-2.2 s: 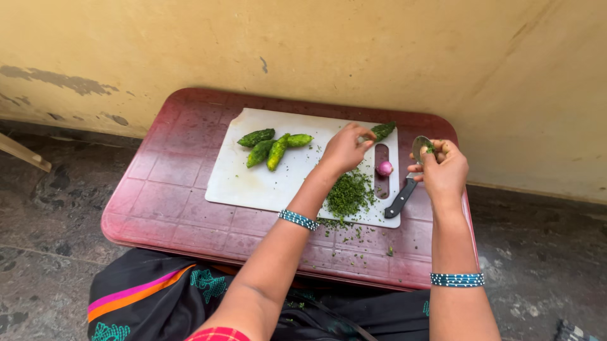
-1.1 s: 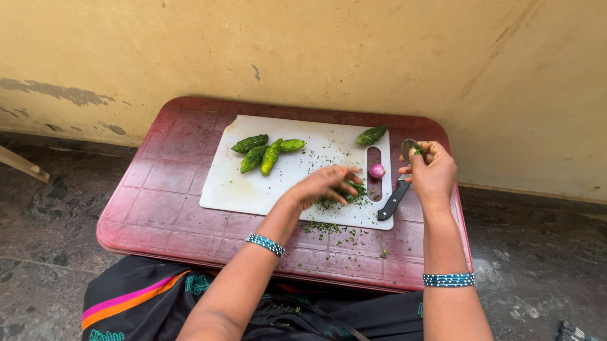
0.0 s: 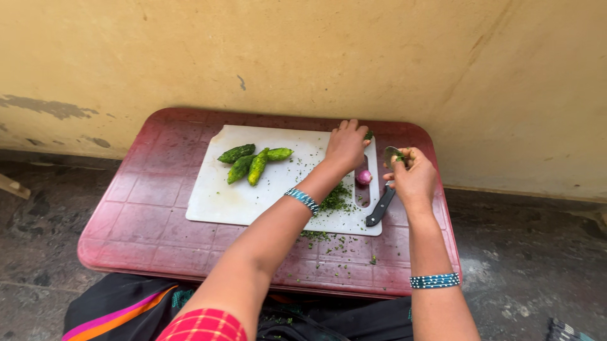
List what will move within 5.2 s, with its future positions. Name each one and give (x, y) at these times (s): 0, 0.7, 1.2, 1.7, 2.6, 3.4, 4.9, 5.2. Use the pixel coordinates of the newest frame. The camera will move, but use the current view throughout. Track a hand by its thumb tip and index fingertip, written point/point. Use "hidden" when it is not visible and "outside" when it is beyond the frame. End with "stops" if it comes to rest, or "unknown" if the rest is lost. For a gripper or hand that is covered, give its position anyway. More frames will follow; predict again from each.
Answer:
green bitter gourd: (368, 134) (336, 154) (332, 164) (325, 164) (318, 168) (317, 169) (311, 165) (303, 165)
metal spoon: (393, 157) (368, 164) (348, 163) (337, 164) (340, 165) (325, 167) (326, 176) (310, 185)
left hand: (367, 143)/(365, 132) (332, 143)/(339, 147) (321, 155)/(332, 154) (316, 147)/(330, 148) (308, 154)/(325, 154) (310, 152)/(321, 159) (302, 148)/(316, 151) (293, 149)/(307, 151)
right hand: (394, 157)/(395, 153) (366, 160)/(367, 163) (326, 174)/(352, 149) (319, 188)/(336, 152) (321, 181)/(340, 161) (316, 189)/(327, 167) (317, 186)/(325, 159) (308, 183)/(314, 177)

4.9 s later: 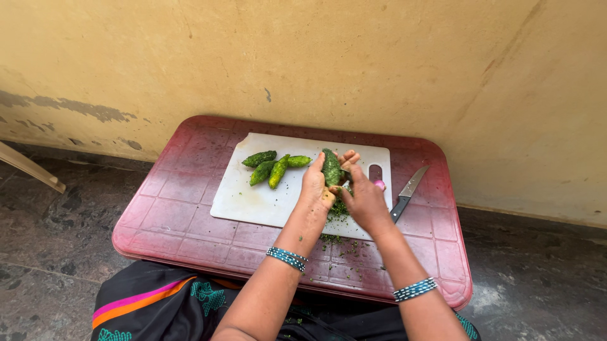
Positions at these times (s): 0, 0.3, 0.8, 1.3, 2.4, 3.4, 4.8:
metal spoon: (345, 178) (330, 186) (349, 172) (341, 177) (355, 167) (330, 187) (343, 175)
left hand: (323, 152)/(336, 156) (314, 154)/(327, 155) (330, 153)/(340, 158) (323, 154)/(335, 159) (339, 155)/(347, 157) (309, 156)/(323, 157) (324, 154)/(336, 154)
right hand: (336, 187)/(345, 162) (328, 184)/(334, 179) (330, 193)/(348, 163) (334, 190)/(342, 163) (334, 196)/(356, 158) (329, 187)/(332, 174) (333, 185)/(342, 158)

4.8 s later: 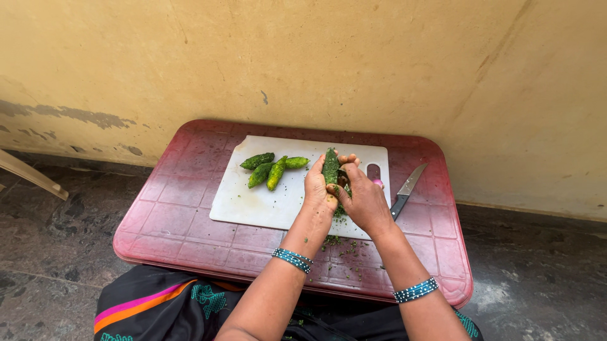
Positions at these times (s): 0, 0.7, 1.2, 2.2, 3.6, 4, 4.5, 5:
green bitter gourd: (331, 168) (324, 167) (343, 174) (327, 169) (336, 169) (328, 166) (336, 171) (334, 172)
metal spoon: (342, 175) (344, 181) (357, 172) (333, 184) (348, 177) (335, 184) (367, 174) (348, 175)
left hand: (323, 155)/(335, 156) (315, 156)/(330, 158) (336, 156)/(345, 156) (313, 158)/(326, 162) (325, 154)/(340, 158) (313, 155)/(328, 154) (330, 158)/(348, 153) (327, 157)/(339, 156)
right hand: (332, 186)/(341, 159) (342, 187)/(347, 179) (337, 198)/(356, 161) (335, 183)/(340, 177) (337, 187)/(350, 169) (341, 181)/(343, 182) (367, 174)/(368, 177) (331, 192)/(346, 166)

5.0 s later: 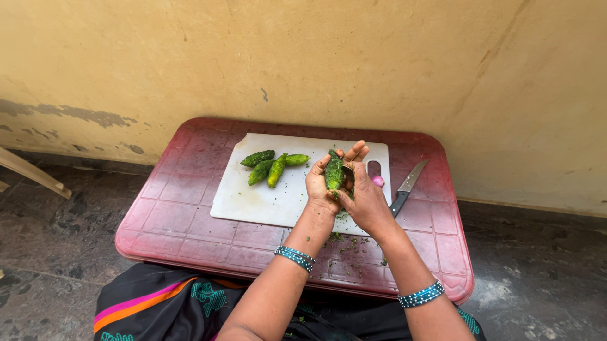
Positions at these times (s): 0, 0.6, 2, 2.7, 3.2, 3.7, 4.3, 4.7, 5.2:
green bitter gourd: (334, 170) (326, 169) (336, 173) (323, 172) (322, 168) (331, 173) (323, 171) (332, 175) (340, 175)
metal spoon: (348, 173) (336, 184) (350, 171) (330, 190) (349, 178) (344, 176) (328, 191) (362, 175) (352, 174)
left hand: (327, 156)/(339, 154) (316, 155)/(326, 157) (330, 154)/(342, 158) (313, 160)/(328, 161) (311, 151)/(327, 157) (326, 153)/(339, 163) (313, 154)/(325, 160) (317, 155)/(333, 161) (334, 155)/(344, 165)
right hand: (332, 190)/(346, 164) (327, 184)/(344, 164) (338, 201)/(349, 160) (333, 188)/(336, 176) (341, 181)/(351, 174) (331, 196)/(344, 164) (331, 188)/(334, 187) (365, 174)/(365, 170) (339, 194)/(352, 167)

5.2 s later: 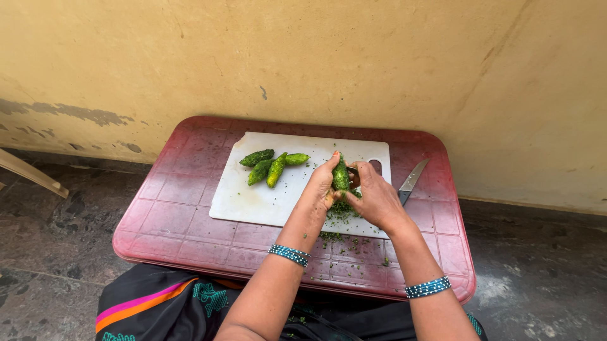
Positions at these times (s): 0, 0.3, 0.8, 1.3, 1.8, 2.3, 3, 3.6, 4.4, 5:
green bitter gourd: (340, 173) (336, 173) (323, 172) (332, 172) (334, 175) (325, 169) (327, 168) (331, 175) (335, 161) (346, 169)
metal spoon: (353, 172) (348, 176) (330, 188) (356, 172) (347, 175) (336, 182) (356, 170) (342, 174) (341, 180) (365, 169)
left hand: (335, 153)/(344, 164) (329, 152)/(339, 163) (311, 156)/(337, 161) (325, 150)/(344, 156) (328, 155)/(343, 163) (310, 155)/(329, 158) (312, 146)/(323, 153) (320, 147)/(334, 160) (319, 155)/(338, 159) (337, 154)/(351, 160)
right hand: (341, 192)/(353, 166) (336, 190)/(346, 167) (333, 185)/(336, 182) (339, 182)/(355, 163) (335, 195)/(347, 161) (332, 187)/(335, 172) (337, 183)/(359, 162) (330, 201)/(340, 164) (337, 180)/(346, 175) (369, 170)/(367, 159)

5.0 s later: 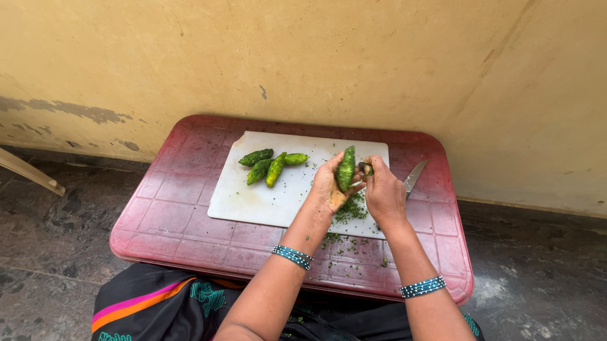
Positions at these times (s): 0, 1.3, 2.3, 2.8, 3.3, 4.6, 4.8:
green bitter gourd: (346, 169) (330, 165) (334, 168) (335, 168) (338, 170) (343, 172) (337, 171)
metal spoon: (365, 170) (361, 172) (339, 182) (370, 171) (351, 172) (359, 172) (351, 172)
left hand: (337, 154)/(351, 160) (320, 150)/(336, 154) (322, 153)/(351, 158) (322, 153)/(346, 155) (325, 153)/(343, 160) (336, 151)/(350, 160) (329, 152)/(352, 158)
right hand: (369, 170)/(367, 159) (355, 172)/(364, 164) (345, 179)/(346, 173) (370, 170)/(371, 168) (338, 189)/(350, 161) (351, 170)/(359, 162) (334, 191)/(350, 165)

